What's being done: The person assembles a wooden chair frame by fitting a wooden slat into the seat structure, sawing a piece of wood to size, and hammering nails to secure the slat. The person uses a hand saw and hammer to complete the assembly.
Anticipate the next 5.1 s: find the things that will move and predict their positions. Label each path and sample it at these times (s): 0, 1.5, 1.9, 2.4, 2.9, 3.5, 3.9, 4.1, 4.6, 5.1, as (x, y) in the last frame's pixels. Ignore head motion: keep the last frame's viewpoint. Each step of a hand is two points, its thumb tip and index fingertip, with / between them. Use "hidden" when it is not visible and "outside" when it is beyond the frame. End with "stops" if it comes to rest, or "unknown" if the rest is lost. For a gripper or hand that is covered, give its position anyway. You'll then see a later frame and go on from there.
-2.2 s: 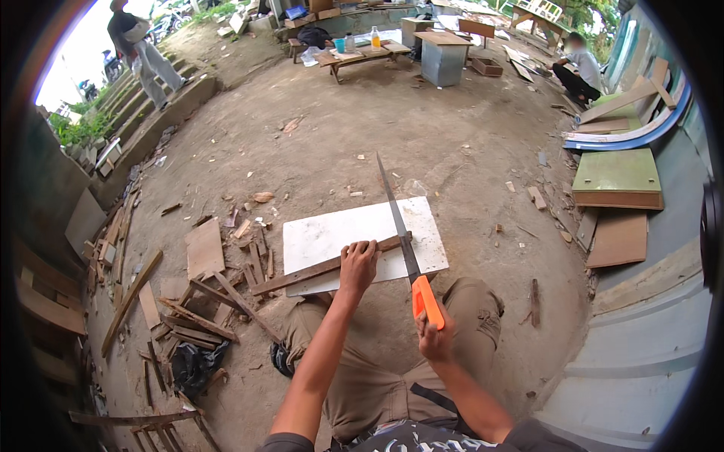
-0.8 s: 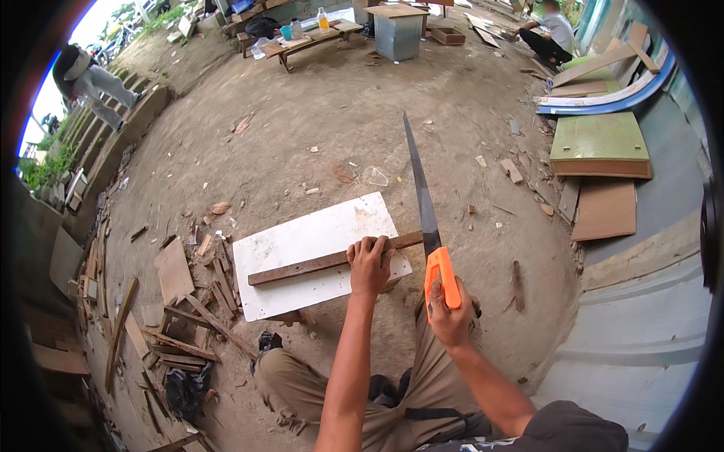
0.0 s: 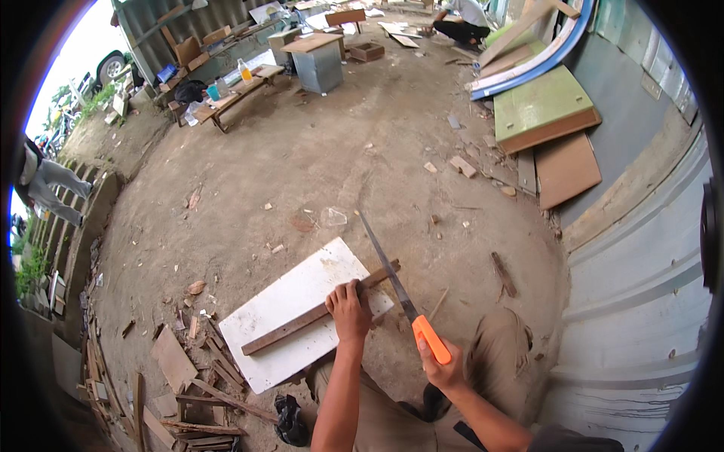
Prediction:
hand saw with orange handle: (408, 307) (408, 316) (411, 317) (415, 324) (424, 340) (426, 341) (415, 321) (426, 340) (420, 329) (409, 312)
left hand: (364, 291)/(355, 278) (369, 281)/(364, 266) (369, 281)/(363, 267) (367, 283)/(359, 271) (367, 283)/(360, 270) (370, 282)/(362, 270) (368, 281)/(360, 269) stops
right hand: (422, 341)/(423, 346) (427, 346)/(432, 352) (429, 353)/(437, 360) (435, 356)/(440, 363) (439, 367)/(444, 370) (443, 367)/(447, 371) (439, 361)/(445, 369) (450, 371)/(449, 374) (442, 356)/(438, 357) (440, 351)/(437, 351)

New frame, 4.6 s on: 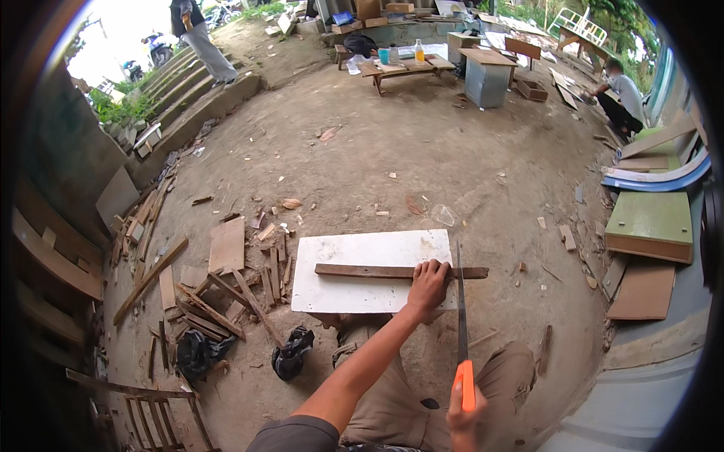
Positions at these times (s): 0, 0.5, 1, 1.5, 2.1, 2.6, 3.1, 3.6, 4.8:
hand saw with orange handle: (463, 342) (464, 323) (466, 328) (462, 345) (466, 347) (466, 320) (462, 357) (463, 339) (467, 317)
right hand: (464, 375)/(459, 376) (466, 370)/(462, 370) (468, 370)/(463, 376) (464, 375)/(462, 368) (462, 377)/(458, 375) (462, 363)/(459, 373) (460, 387)/(460, 382) (458, 375)/(456, 384) (462, 358)/(459, 368)

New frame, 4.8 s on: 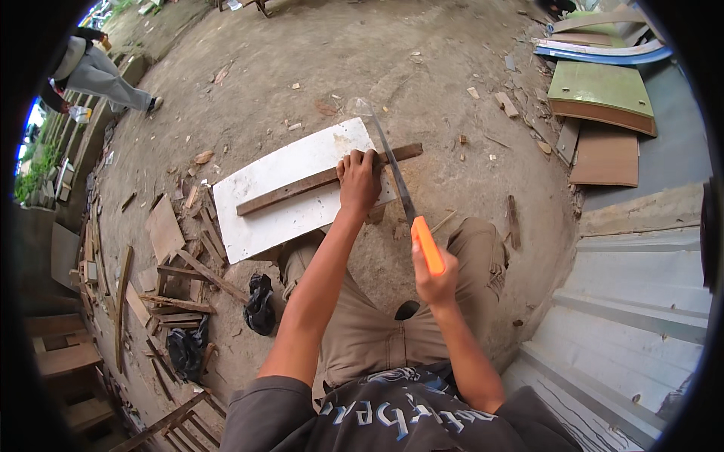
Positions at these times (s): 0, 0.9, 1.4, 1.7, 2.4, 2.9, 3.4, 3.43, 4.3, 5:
hand saw with orange handle: (409, 209) (412, 216) (419, 258) (416, 248) (420, 257) (413, 234) (464, 185) (466, 184) (431, 216) (416, 217)
left hand: (380, 172)/(375, 157) (381, 176)/(376, 160) (380, 176)/(375, 159) (381, 175)/(376, 159) (381, 174)/(375, 159) (376, 170)/(371, 155) (367, 158)/(359, 145) (367, 158)/(359, 145) (372, 154)/(361, 154) (371, 153)/(353, 152)
right hand: (419, 257)/(421, 268) (421, 264)/(421, 271) (422, 288)/(422, 287) (421, 285)/(420, 281) (420, 286)/(423, 296) (417, 274)/(417, 275) (456, 246)/(449, 251) (461, 241)/(452, 248) (426, 259)/(427, 270) (422, 259)/(429, 273)

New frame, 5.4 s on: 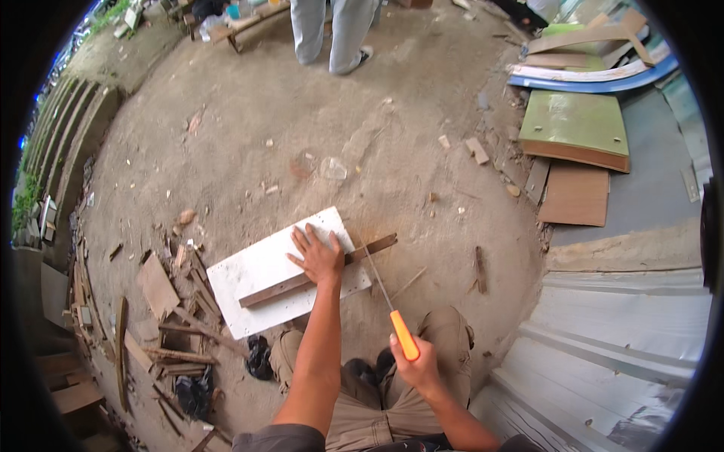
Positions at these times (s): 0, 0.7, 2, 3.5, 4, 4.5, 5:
hand saw with orange handle: (389, 303) (403, 321) (420, 314) (437, 324) (430, 324) (412, 299) (437, 329)
dark wooden slat: (312, 275) (316, 282) (325, 297) (348, 322) stops
low bench with white top: (285, 272) (285, 272) (294, 284) (304, 316) stops
left hand: (331, 235)/(304, 227) (336, 242)/(310, 231) (296, 307)/(318, 307) (363, 283)/(330, 271) stops
right hand: (392, 339)/(400, 351) (410, 345)/(417, 358) (441, 351)/(450, 360) (452, 351)/(472, 367) (444, 347)/(464, 365) (438, 333)/(457, 347) (445, 346)/(463, 363)

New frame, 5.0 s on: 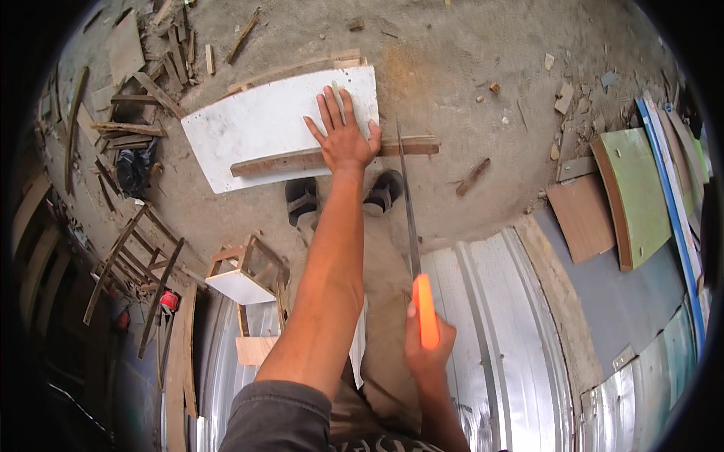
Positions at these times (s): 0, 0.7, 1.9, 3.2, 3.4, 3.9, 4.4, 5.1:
hand saw with orange handle: (415, 258) (416, 229) (411, 260) (415, 257) (408, 219) (415, 232) (406, 249) (436, 253)
dark wooden slat: (328, 156) (331, 154) (332, 154) (331, 157) (330, 151) (330, 148) (314, 156) (289, 158)
left hand: (371, 125)/(341, 92) (371, 123)/(341, 89) (368, 121)/(340, 87) (373, 127)/(345, 91) (372, 123)/(346, 86) (373, 125)/(347, 88) (371, 126)/(346, 90) (361, 170)/(358, 152)
right hand: (411, 287)/(412, 306) (411, 275)/(413, 294) (401, 280)/(400, 292) (411, 279)/(408, 296) (397, 257)/(394, 266) (405, 274)/(405, 292) (399, 283)/(402, 300) (422, 263)/(423, 279)

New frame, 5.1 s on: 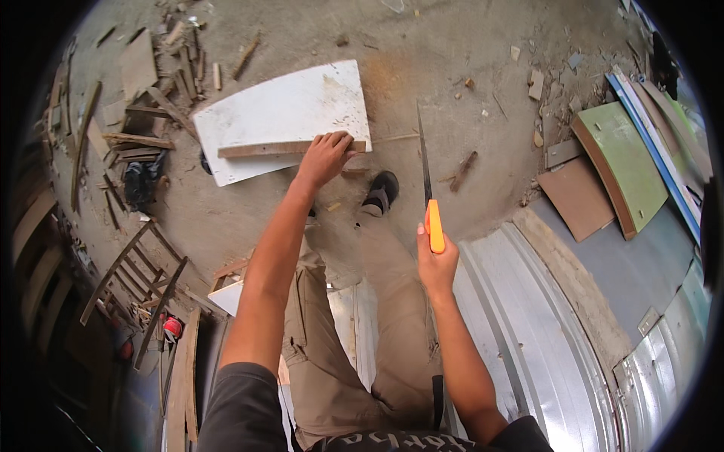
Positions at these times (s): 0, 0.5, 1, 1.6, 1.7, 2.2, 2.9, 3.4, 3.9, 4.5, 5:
hand saw with orange handle: (430, 194) hidden hidden hidden hidden hidden (127, 170) (119, 227) stops
dark wooden slat: (292, 147) (272, 366) outside outside outside (105, 411) (157, 259) (172, 255) (172, 267) (185, 278) (175, 292)
left hand: (357, 155)/(354, 141) (266, 372)/(300, 347) outside outside outside/(126, 448) (101, 411)/(94, 400) (147, 276)/(151, 265) (156, 265)/(159, 264) (156, 300)/(161, 294) (168, 281)/(171, 281) (157, 303)/(161, 301)
right hand: (421, 228)/(425, 247) (315, 426)/(333, 398) outside outside outside (92, 409)/(90, 401) (177, 159)/(172, 143) (123, 253)/(112, 242) (128, 291)/(128, 283) (158, 298)/(146, 299) (116, 254)/(118, 242)

